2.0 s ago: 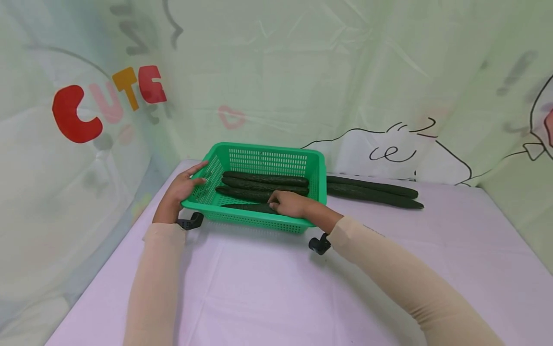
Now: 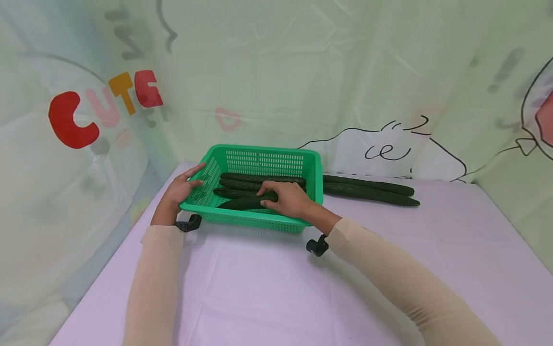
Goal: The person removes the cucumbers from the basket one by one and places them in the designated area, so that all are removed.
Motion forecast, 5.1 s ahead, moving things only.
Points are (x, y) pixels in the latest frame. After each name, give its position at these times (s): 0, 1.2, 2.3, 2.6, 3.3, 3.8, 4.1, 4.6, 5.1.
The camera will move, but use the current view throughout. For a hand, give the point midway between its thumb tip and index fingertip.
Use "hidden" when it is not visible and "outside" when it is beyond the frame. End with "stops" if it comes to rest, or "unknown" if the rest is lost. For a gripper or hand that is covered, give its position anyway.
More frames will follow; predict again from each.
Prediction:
dark green cucumber: (255, 202) (254, 192) (317, 179) (346, 182) (380, 193) (368, 201) stops
right hand: (273, 200) (281, 188) (353, 179) (381, 183) (415, 196) (391, 200) stops

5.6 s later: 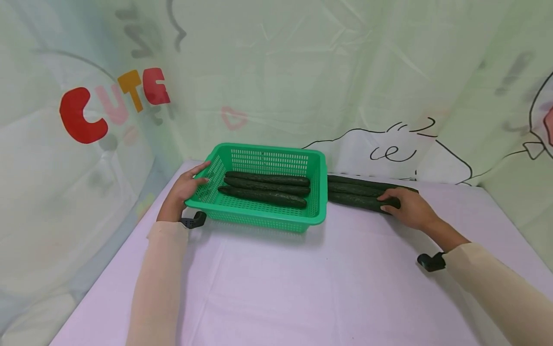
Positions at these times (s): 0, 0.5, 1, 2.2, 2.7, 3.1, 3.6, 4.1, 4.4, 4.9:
dark green cucumber: (370, 202) (371, 203) (371, 204) (376, 213) stops
right hand: (393, 204) (392, 205) (391, 205) (366, 194) (319, 195) (302, 198) (295, 197) stops

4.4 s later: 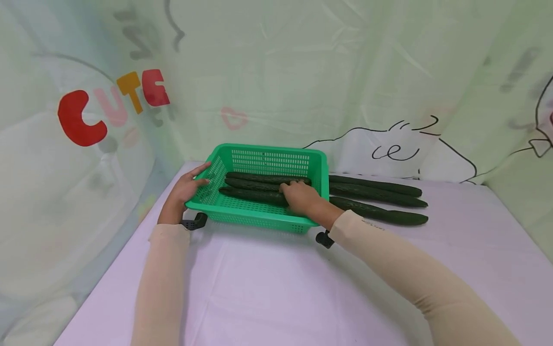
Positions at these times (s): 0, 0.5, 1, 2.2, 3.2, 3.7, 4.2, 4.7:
right hand: (296, 199) (296, 199) (295, 199) (293, 201) (286, 197) (282, 196) (284, 196) (288, 189)

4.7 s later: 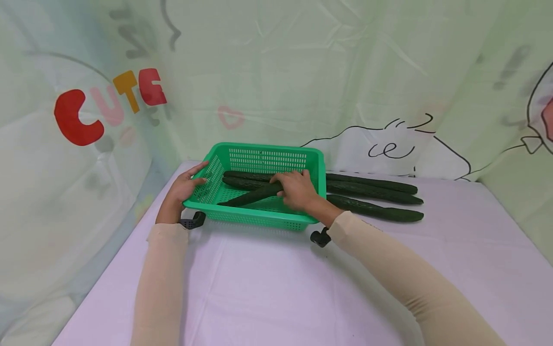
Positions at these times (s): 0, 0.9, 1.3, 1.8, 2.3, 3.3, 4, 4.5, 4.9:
dark green cucumber: (262, 193) (259, 183) (262, 173) (284, 171) (321, 182) (376, 206) (381, 217) (375, 219) (373, 217)
right hand: (286, 187) (287, 179) (293, 172) (318, 172) (359, 187) (418, 212) (422, 223) (408, 225) (406, 221)

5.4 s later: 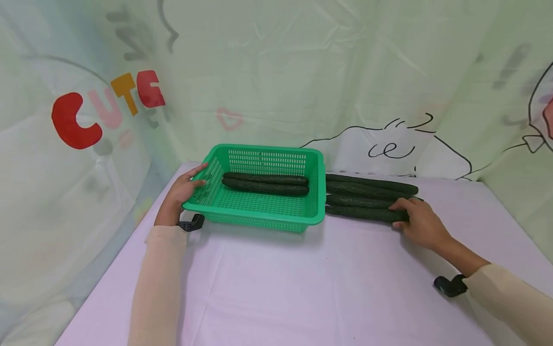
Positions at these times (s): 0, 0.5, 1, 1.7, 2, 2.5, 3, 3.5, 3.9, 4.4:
right hand: (404, 217) (403, 215) (403, 211) (363, 204) (346, 199) (313, 201) (301, 198) (300, 189) (299, 188) (297, 192)

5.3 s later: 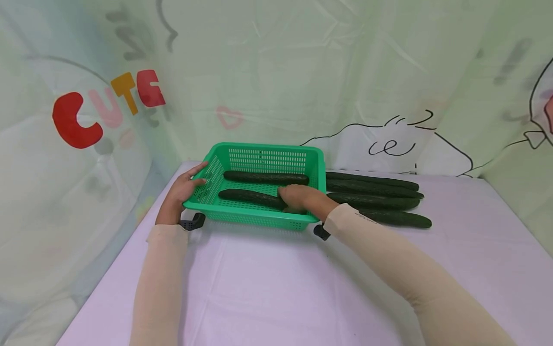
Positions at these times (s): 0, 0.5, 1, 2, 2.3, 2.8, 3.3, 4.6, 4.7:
dark green cucumber: (261, 199) (261, 198) (261, 195) (261, 193) (262, 192) (264, 189) (267, 180) (282, 178) (288, 179)
right hand: (294, 205) (293, 201) (289, 194) (283, 196) (283, 194) (287, 189) (290, 178) (309, 176) (314, 178)

